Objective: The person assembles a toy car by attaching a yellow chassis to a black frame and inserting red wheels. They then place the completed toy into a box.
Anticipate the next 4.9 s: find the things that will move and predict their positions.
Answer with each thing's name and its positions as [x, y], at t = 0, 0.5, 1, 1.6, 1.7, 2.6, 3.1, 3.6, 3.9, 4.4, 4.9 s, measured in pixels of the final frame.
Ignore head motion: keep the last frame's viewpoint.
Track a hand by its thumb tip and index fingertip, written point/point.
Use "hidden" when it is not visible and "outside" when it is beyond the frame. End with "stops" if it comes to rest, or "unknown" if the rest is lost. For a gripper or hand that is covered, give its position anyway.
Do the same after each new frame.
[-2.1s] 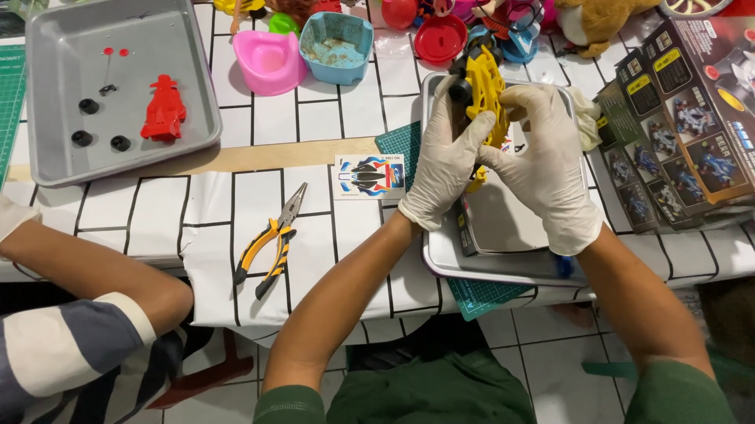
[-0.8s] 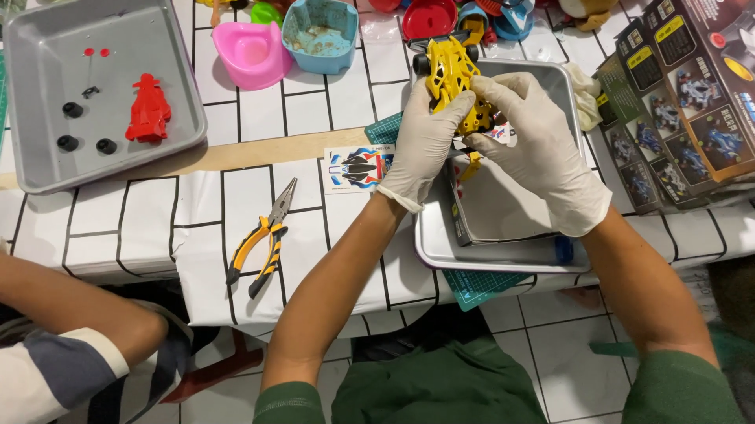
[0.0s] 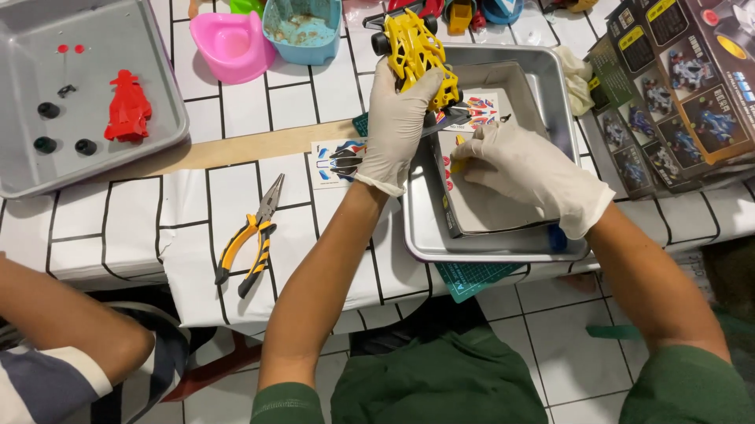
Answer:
yellow toy car with black frame: [418, 59] [418, 61] [419, 57] [419, 62] [418, 62] [407, 59] [394, 51] [413, 55] [417, 52] [428, 51] [431, 51]
small yellow wing piece: [458, 166] [458, 166] [458, 166] [458, 166] [458, 166] [458, 166] [458, 166] [493, 141] [510, 98] [478, 97] [476, 99]
tiny black clip: [505, 118] [502, 115] [518, 83] [459, 104] [457, 102] [454, 96] hidden hidden hidden hidden hidden
left hand: [438, 69]/[420, 57] [438, 72]/[419, 56] [443, 70]/[421, 55] [445, 70]/[417, 57] [444, 68]/[416, 56] [434, 64]/[404, 54] [422, 57]/[395, 44] [433, 64]/[400, 47] [438, 65]/[406, 41] [454, 72]/[416, 38] [458, 74]/[423, 45]
right hand: [465, 175]/[455, 165] [511, 121]/[500, 105] [522, 88]/[517, 70] [471, 96]/[470, 95] [471, 92]/[470, 93] [456, 90]/[466, 87] [469, 178]/[452, 152] [499, 157]/[502, 138] [507, 116]/[512, 98] [478, 110]/[495, 77] [480, 109]/[501, 74]

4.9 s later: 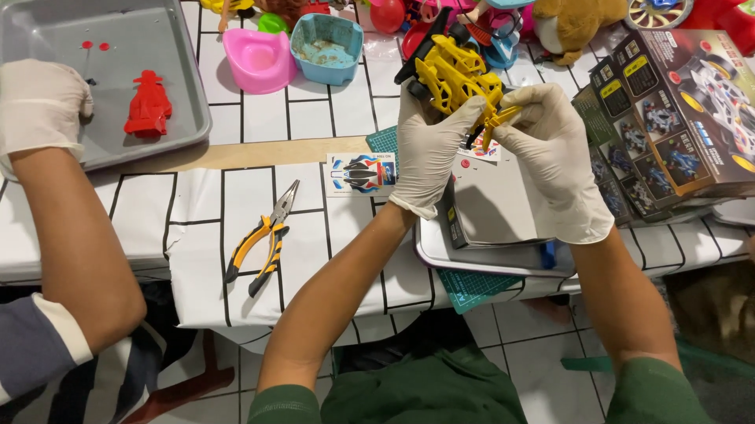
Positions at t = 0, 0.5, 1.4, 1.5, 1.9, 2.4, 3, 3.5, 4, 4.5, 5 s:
yellow toy car with black frame: [455, 78] [458, 78] [462, 81] [462, 79] [464, 81] [464, 82] [464, 87] [475, 83] [480, 81] [495, 71] [506, 73]
small yellow wing piece: [495, 120] [497, 119] [496, 121] [494, 122] [496, 123] [492, 126] [487, 128] [502, 126] [501, 131] [520, 121] [518, 125]
left hand: [479, 99]/[447, 72] [479, 99]/[446, 72] [484, 103]/[457, 76] [483, 104]/[454, 74] [485, 104]/[453, 79] [484, 106]/[456, 81] [481, 107]/[455, 80] [496, 107]/[477, 84] [494, 109]/[477, 87] [516, 118]/[491, 72] [515, 130]/[499, 76]
right hand: [493, 131]/[513, 103] [495, 127]/[515, 100] [492, 129]/[516, 102] [492, 132]/[509, 110] [496, 125]/[504, 108] [491, 128]/[502, 112] [486, 132]/[494, 122] [498, 126]/[524, 54] [506, 136]/[504, 85] [515, 126]/[516, 85] [522, 129]/[525, 87]

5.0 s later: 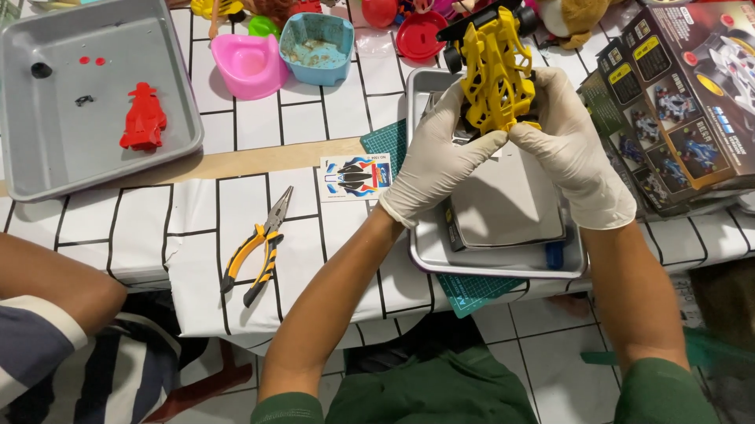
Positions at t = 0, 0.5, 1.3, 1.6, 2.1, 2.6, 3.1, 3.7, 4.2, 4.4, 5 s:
yellow toy car with black frame: [495, 68] [487, 68] [492, 76] [488, 74] [478, 83] [469, 85] [439, 75] [440, 85] [445, 92] stops
small yellow wing piece: [510, 124] [502, 125] [500, 129] [497, 127] [493, 134] [481, 130] [457, 116] [470, 115] stops
small red roller wheel: hidden hidden hidden hidden hidden hidden [466, 157] [478, 137] [488, 119] stops
left hand: [507, 129]/[489, 71] [497, 128]/[475, 72] [501, 133]/[482, 74] [497, 129]/[476, 73] [481, 111]/[477, 86] [471, 106]/[467, 87] [440, 88]/[434, 74] [447, 94]/[431, 71] stops
right hand: [513, 128]/[518, 81] [509, 128]/[509, 84] [508, 126]/[507, 90] [504, 124]/[503, 90] [508, 133]/[496, 90] [492, 118]/[494, 59] [468, 161]/[463, 158] [505, 94]/[502, 100] [493, 121]/[493, 106] stops

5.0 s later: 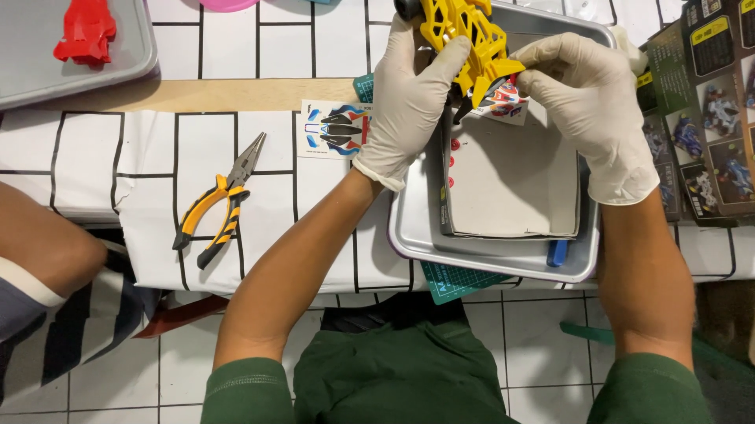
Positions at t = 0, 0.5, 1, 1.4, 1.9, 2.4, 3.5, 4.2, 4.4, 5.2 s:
yellow toy car with black frame: [462, 33] [467, 35] outside outside [441, 13] [450, 22] [429, 11] [446, 17] [477, 35] [521, 112]
small yellow wing piece: [491, 73] [493, 76] [476, 18] [483, 27] [499, 40] [503, 45] [488, 29] [498, 52] [511, 89] [522, 174]
small red roller wheel: [514, 78] [515, 80] [517, 61] [519, 43] [522, 17] [518, 20] hidden [526, 42] [548, 92] [540, 192]
small red roller wheel: [455, 145] [455, 145] [466, 130] [475, 116] [488, 97] [486, 104] [474, 92] [474, 115] [473, 142] [468, 197]
small red roller wheel: [452, 161] [452, 161] [452, 161] [452, 161] [452, 161] [452, 161] hidden hidden hidden [565, 42]
left hand: [461, 40]/outside [466, 44]/outside [444, 21]/outside [456, 27]/[445, 8] [470, 40]/[459, 18] [478, 45]/[466, 24] [453, 25]/[444, 5] [458, 23]/[453, 1] [483, 41]/[491, 27] [525, 118]/[533, 113]
right hand: [518, 78]/[522, 62] [521, 77]/[522, 62] [469, 140]/[455, 128] [466, 136]/[460, 130] [499, 101]/[500, 92] [489, 106]/[503, 95] [483, 152]/[473, 142] [492, 141]/[480, 138] [544, 75]/[537, 56] [564, 45]/[570, 27]

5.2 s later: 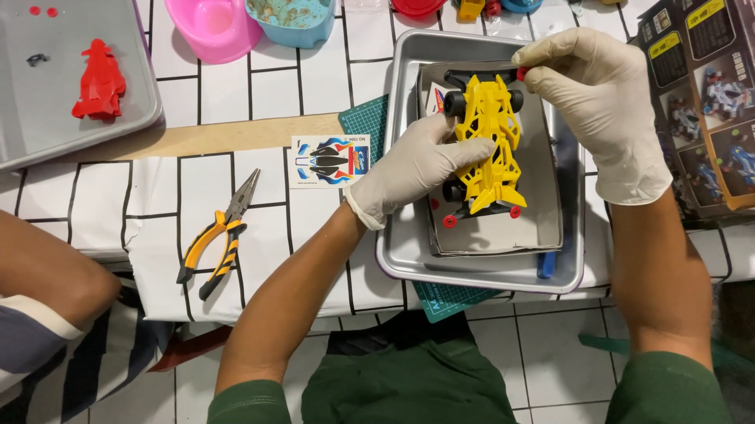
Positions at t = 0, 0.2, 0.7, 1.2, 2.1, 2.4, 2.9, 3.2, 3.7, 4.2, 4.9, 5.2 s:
yellow toy car with black frame: [488, 139] [488, 139] [450, 87] [451, 83] [499, 188] [497, 193] [499, 189] [497, 157] [428, 74] [425, 58] [419, 49] [424, 54]
small yellow wing piece: [495, 196] [494, 195] [477, 140] [475, 140] [482, 235] [481, 238] [483, 233] [490, 209] [452, 119] [455, 94] [459, 75] [464, 79]
small red roller wheel: [514, 212] [513, 213] [512, 155] [506, 154] [482, 273] [475, 274] [482, 270] [507, 241] [492, 135] [490, 107] [485, 75] [481, 80]
small red roller wheel: [449, 220] [449, 220] [437, 188] [434, 183] [427, 239] [426, 242] [429, 239] [436, 225] [418, 168] [426, 150] [446, 133] [449, 136]
small red roller wheel: [521, 73] [519, 74] [458, 5] [493, 64] [548, 159] [544, 165] [548, 157] [549, 104] hidden hidden hidden hidden
small red roller wheel: [434, 204] [434, 204] [434, 204] [455, 176] [499, 118] [501, 124] [499, 117] [478, 82] [356, 24] [341, 20] [338, 32] [345, 40]
left hand: [491, 145]/[501, 138] [490, 145]/[503, 136] [448, 87]/[465, 68] [447, 86]/[464, 77] [504, 186]/[495, 171] [505, 191]/[498, 176] [506, 186]/[499, 171] [503, 156]/[507, 122] [421, 70]/[411, 41] [423, 75]/[414, 46] [433, 77]/[409, 48] [439, 85]/[405, 44]
right hand: [522, 76]/[524, 60] [520, 73]/[524, 62] [447, 205]/[426, 185] [446, 188]/[436, 171] [500, 107]/[496, 104] [510, 119]/[504, 118] [504, 118]/[499, 105] [552, 53]/[541, 43] [462, 152]/[449, 132] [482, 127]/[490, 112] [475, 112]/[482, 115] [465, 121]/[469, 124]

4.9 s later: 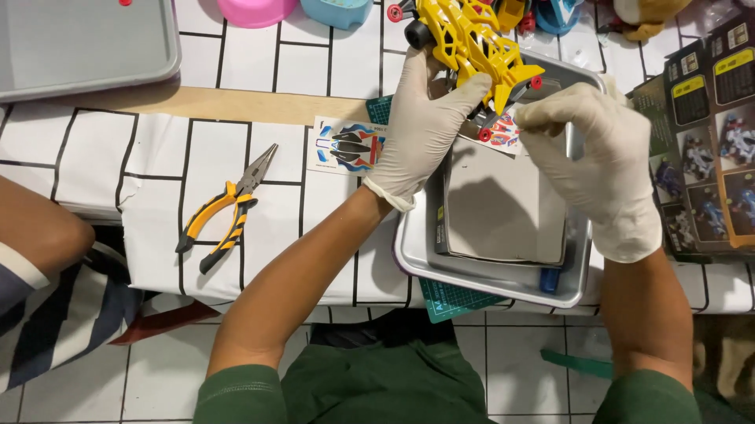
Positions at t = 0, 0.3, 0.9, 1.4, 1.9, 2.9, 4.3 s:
yellow toy car with black frame: [474, 45] [480, 51] [486, 65] [484, 67] stops
small yellow wing piece: [510, 78] [515, 82] [518, 92] [514, 91] stops
small red roller wheel: [536, 82] [533, 86] [531, 95] [526, 95] stops
left hand: [486, 76]/[460, 43] [491, 85]/[459, 38] [497, 95]/[461, 49] stops
right hand: [518, 117]/[530, 121] [505, 125]/[514, 128] [508, 130]/[513, 135] [500, 131]/[505, 133] [504, 131]/[500, 136] [494, 126]/[506, 129] [505, 123]/[513, 130]

